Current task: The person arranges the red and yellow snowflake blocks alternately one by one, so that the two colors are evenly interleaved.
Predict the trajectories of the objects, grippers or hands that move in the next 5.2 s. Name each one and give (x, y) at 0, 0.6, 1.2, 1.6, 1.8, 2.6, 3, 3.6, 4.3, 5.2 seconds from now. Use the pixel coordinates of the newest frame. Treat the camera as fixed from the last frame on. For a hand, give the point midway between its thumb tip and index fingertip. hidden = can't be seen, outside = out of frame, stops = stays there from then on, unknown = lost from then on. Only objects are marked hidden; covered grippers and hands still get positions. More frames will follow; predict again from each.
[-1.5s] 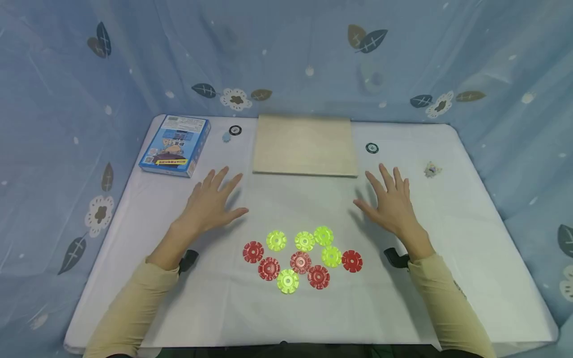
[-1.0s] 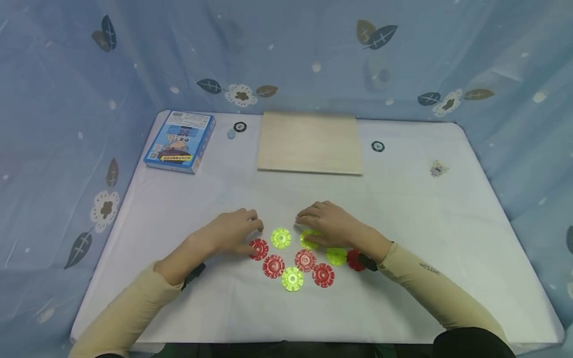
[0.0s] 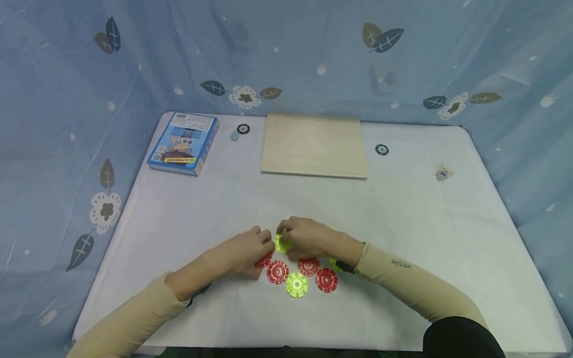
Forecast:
red snowflake block: (263, 259) (263, 202) (260, 198) stops
yellow snowflake block: (283, 243) (283, 244) (282, 244) (290, 217) (284, 200) (277, 195) stops
red snowflake block: (309, 266) (309, 266) (309, 266) (309, 266) (309, 266) (309, 266) (309, 266) (309, 266) (308, 266) (294, 196)
left hand: (265, 263) (266, 205) (264, 201) stops
right hand: (285, 251) (284, 250) (281, 250) (287, 219) (283, 202) (281, 197) (309, 226) (306, 273) (306, 268) (293, 201)

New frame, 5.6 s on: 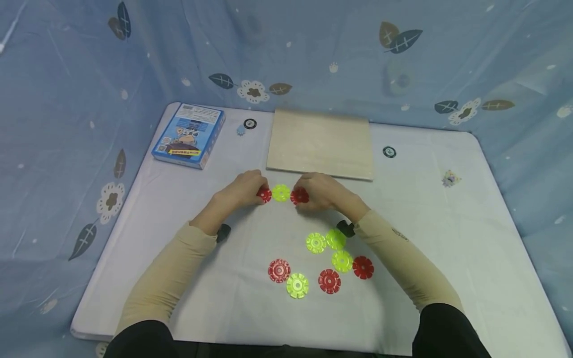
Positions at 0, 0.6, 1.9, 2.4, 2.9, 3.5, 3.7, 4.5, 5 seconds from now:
yellow snowflake block: (316, 243) (316, 243) (326, 210) (320, 196) stops
right hand: (298, 200) (312, 244) (324, 214) (317, 199) (321, 202) (327, 235) (328, 248) (329, 292) (327, 285)

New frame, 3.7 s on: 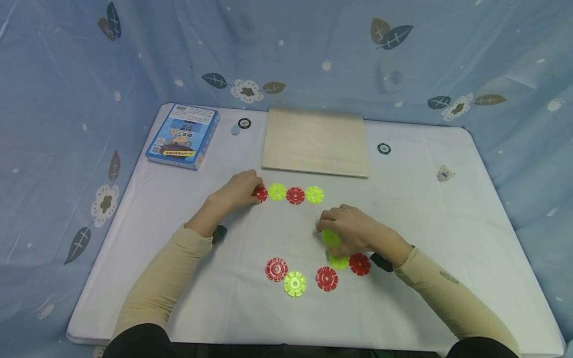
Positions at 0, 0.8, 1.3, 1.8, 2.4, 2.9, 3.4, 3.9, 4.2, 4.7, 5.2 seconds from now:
red snowflake block: (327, 278) (326, 284) (324, 279) (332, 240) (338, 196) stops
yellow snowflake block: (331, 237) (331, 237) (331, 237) (331, 237) (331, 237) (331, 237) (331, 237) (327, 239) (326, 240) (329, 233) (352, 207)
right hand: (324, 245) (326, 289) (324, 283) (331, 247) (338, 201) (332, 201) (332, 222) (325, 243) (324, 244) (328, 237) (351, 210)

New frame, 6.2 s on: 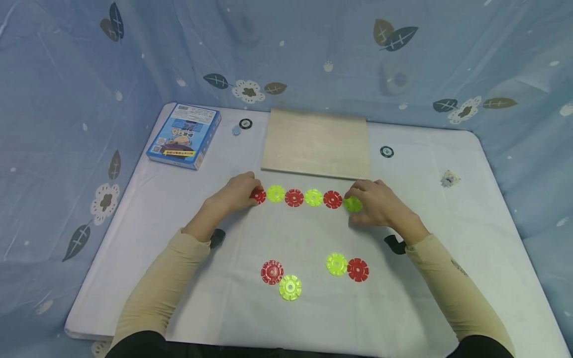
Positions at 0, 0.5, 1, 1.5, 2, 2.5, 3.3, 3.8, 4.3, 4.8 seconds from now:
red snowflake block: (357, 270) (357, 270) (357, 270) (357, 270) (359, 267) (376, 227) (372, 202) stops
right hand: (351, 210) (351, 229) (353, 258) (355, 275) (359, 272) (376, 232) (372, 207) (370, 207) (370, 207) (339, 253)

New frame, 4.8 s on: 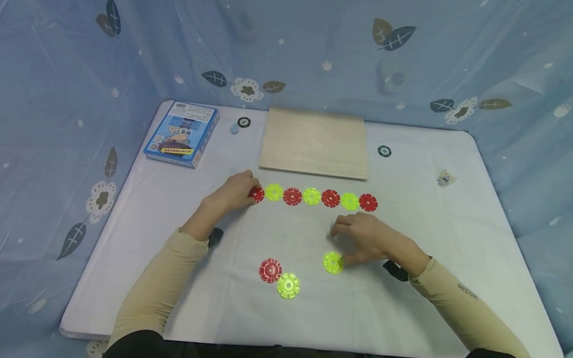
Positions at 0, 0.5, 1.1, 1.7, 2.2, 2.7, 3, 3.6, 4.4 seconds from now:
yellow snowflake block: (333, 263) (331, 265) (350, 249) (387, 209) stops
right hand: (338, 252) (328, 271) (349, 253) (386, 213) (386, 208) (363, 216) (331, 238) (291, 266) (267, 279)

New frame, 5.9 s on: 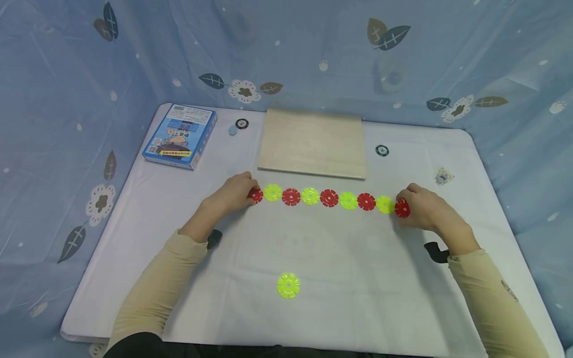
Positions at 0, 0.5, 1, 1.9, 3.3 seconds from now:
right hand: (401, 213) (400, 209) (395, 209) (312, 257) unknown

